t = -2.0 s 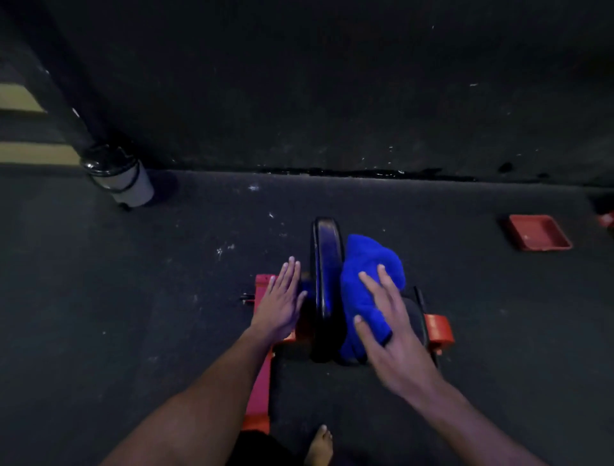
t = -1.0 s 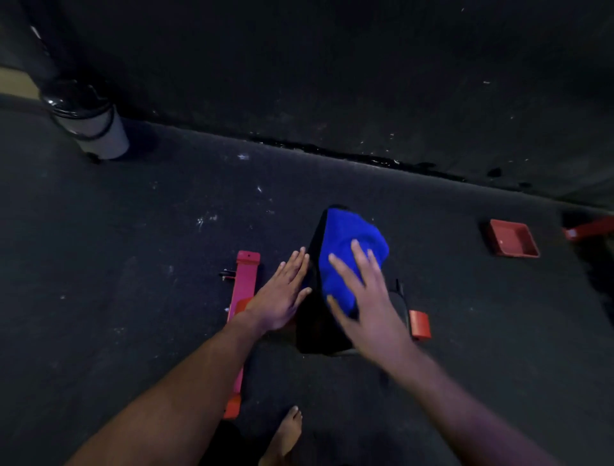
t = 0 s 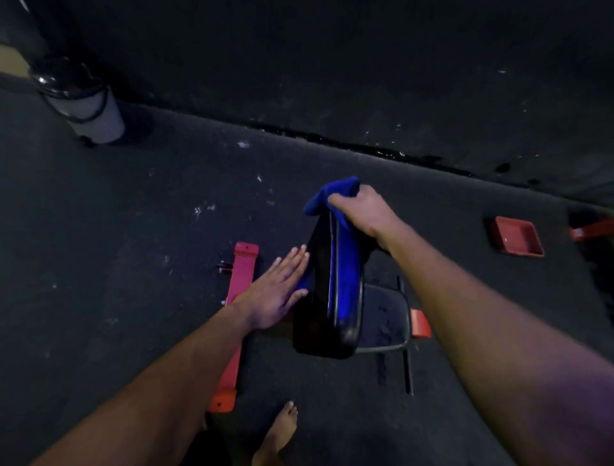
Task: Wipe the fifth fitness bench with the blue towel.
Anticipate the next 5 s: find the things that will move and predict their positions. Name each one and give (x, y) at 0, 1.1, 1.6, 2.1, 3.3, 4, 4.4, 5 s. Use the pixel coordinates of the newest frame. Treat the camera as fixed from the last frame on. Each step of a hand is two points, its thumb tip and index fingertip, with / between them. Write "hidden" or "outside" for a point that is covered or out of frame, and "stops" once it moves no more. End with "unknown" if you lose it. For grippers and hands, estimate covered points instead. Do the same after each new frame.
blue towel: (334, 194) (425, 413) (525, 389) (502, 320) (476, 295) (379, 258) (353, 276) (348, 274)
left hand: (309, 290)/(306, 253) (388, 391)/(419, 357) (464, 338)/(466, 289) (395, 316)/(376, 274) (426, 339)/(423, 304) (352, 280)/(355, 247) (349, 275)/(356, 243) (354, 307)/(334, 301)
right hand: (329, 206)/(332, 202) (433, 396)/(437, 380) (542, 370)/(523, 361) (510, 303)/(504, 308) (478, 281)/(463, 283) (383, 275)/(370, 262) (357, 295)/(345, 274) (344, 283)/(332, 272)

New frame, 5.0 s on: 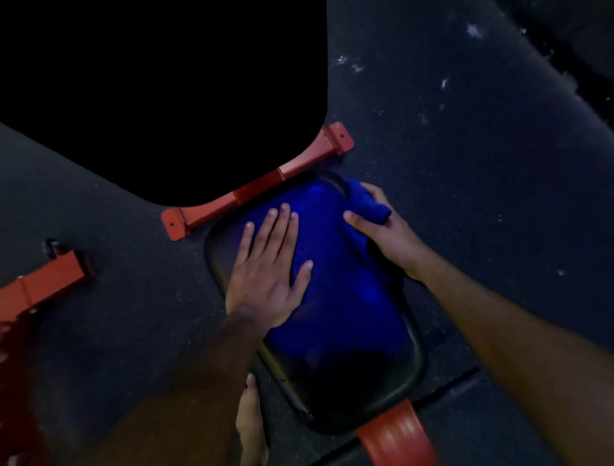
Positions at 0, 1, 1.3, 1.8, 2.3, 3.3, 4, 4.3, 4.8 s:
blue towel: (365, 211) (362, 201) (357, 195) (407, 288) (366, 206) (419, 398) (344, 453) (388, 422) (338, 465)
left hand: (307, 259)/(290, 213) (302, 260)/(288, 214) (302, 259)/(288, 214) (302, 260)/(287, 214) (301, 260)/(286, 214) (311, 263)/(295, 217) (333, 296)/(345, 250) stops
right hand: (338, 209)/(346, 182) (340, 198)/(341, 185) (342, 200)/(346, 184) (377, 276)/(381, 247) (347, 213)/(349, 192) (427, 382)/(438, 365) (352, 432)/(392, 420) (384, 413)/(415, 404) (346, 449)/(373, 437)

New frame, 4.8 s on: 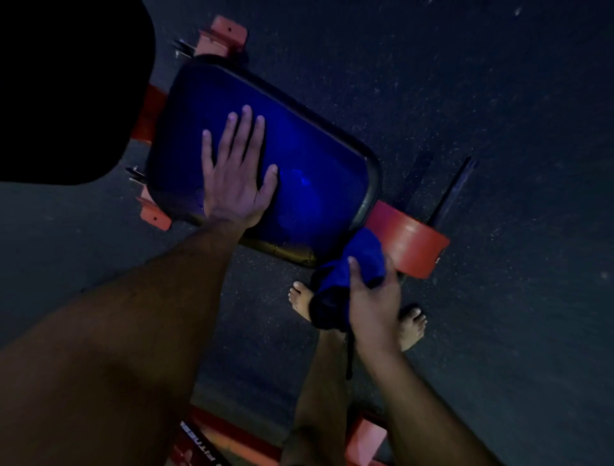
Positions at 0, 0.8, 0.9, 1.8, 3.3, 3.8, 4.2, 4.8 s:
blue towel: (347, 277) (392, 123) (319, 65) (168, 74) (158, 193) (177, 92) (157, 194) (182, 69)
left hand: (272, 164)/(252, 119) (266, 164)/(252, 120) (262, 162)/(247, 120) (258, 162)/(243, 121) (278, 177)/(240, 195) stops
right hand: (345, 262)/(366, 244) (372, 117)/(388, 84) (309, 80)/(323, 34) (168, 98)/(166, 78) (168, 188)/(119, 199) (208, 57)/(150, 84) (152, 182)/(116, 199) (200, 48)/(146, 69)

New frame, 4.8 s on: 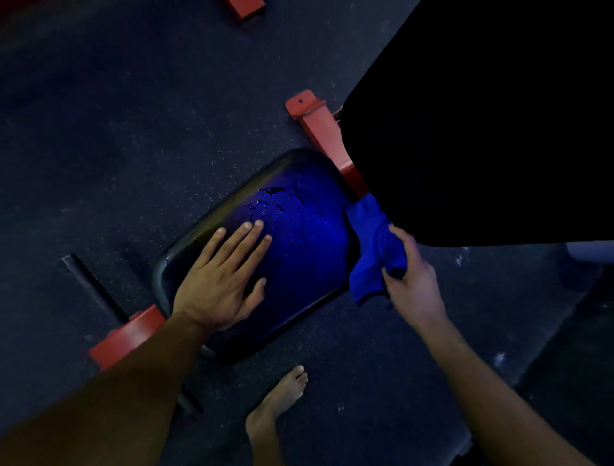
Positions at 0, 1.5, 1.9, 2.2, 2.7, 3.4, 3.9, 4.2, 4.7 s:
blue towel: (374, 248) (273, 144) (179, 225) (185, 219) (198, 209) (255, 165) (263, 150) (293, 163) hidden
left hand: (260, 275)/(261, 232) (256, 293)/(242, 251) (248, 301)/(238, 260) (244, 303)/(236, 263) (242, 304)/(235, 263) (242, 305)/(235, 264) (245, 306)/(241, 264) (254, 307)/(244, 266) unknown
right hand: (380, 270)/(387, 224) (264, 155)/(274, 158) (171, 233)/(192, 227) unknown

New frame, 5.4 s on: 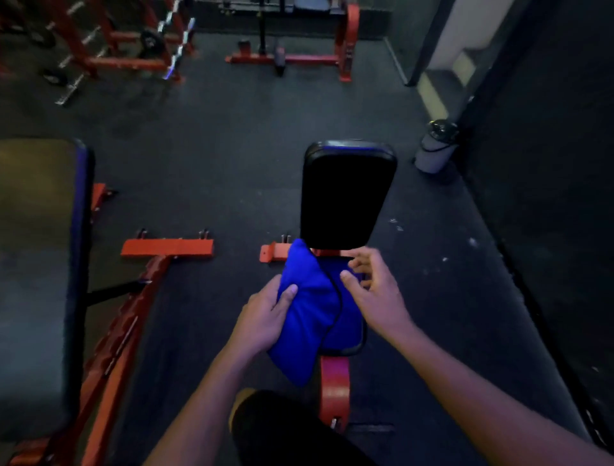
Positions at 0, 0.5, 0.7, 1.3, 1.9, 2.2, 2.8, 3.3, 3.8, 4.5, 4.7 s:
blue towel: (305, 309) (305, 251) (305, 247) (283, 270) (362, 266) (337, 262) (347, 283) (363, 307) (339, 339) (341, 340) (318, 338)
left hand: (296, 281)/(297, 291) (300, 252)/(315, 243) (289, 238)/(303, 234) (279, 191)/(308, 194) (332, 176)/(346, 176) (337, 177)/(351, 178) (319, 263)/(332, 256) (329, 281)/(345, 276) (335, 301)/(353, 298) stops
right hand: (336, 277)/(344, 259) (315, 241)/(312, 240) (317, 238)/(318, 237) (291, 274)/(301, 267) (350, 269)/(371, 269) (339, 267)/(355, 268) (342, 273)/(358, 272) (362, 298)/(377, 293) (331, 329)/(351, 327) (344, 329)/(361, 329) (313, 329)/(332, 325)

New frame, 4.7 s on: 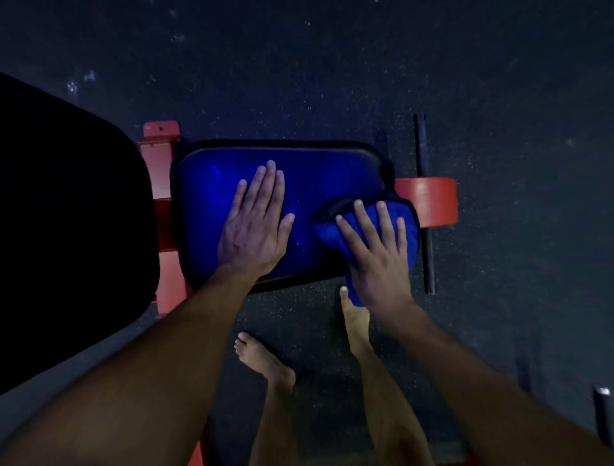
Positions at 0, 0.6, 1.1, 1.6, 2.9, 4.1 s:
blue towel: (372, 245) (376, 242) (328, 190) (312, 250) (292, 253) (222, 219)
left hand: (288, 212)/(273, 171) (291, 217)/(272, 172) (231, 221)/(212, 184) (229, 220)/(213, 184) (215, 233)/(199, 185) (20, 224)/outside
right hand: (351, 256)/(342, 217) (359, 249)/(346, 207) (286, 167)/(292, 135) (278, 257)/(270, 219) (279, 269)/(257, 237) (191, 225)/(180, 200)

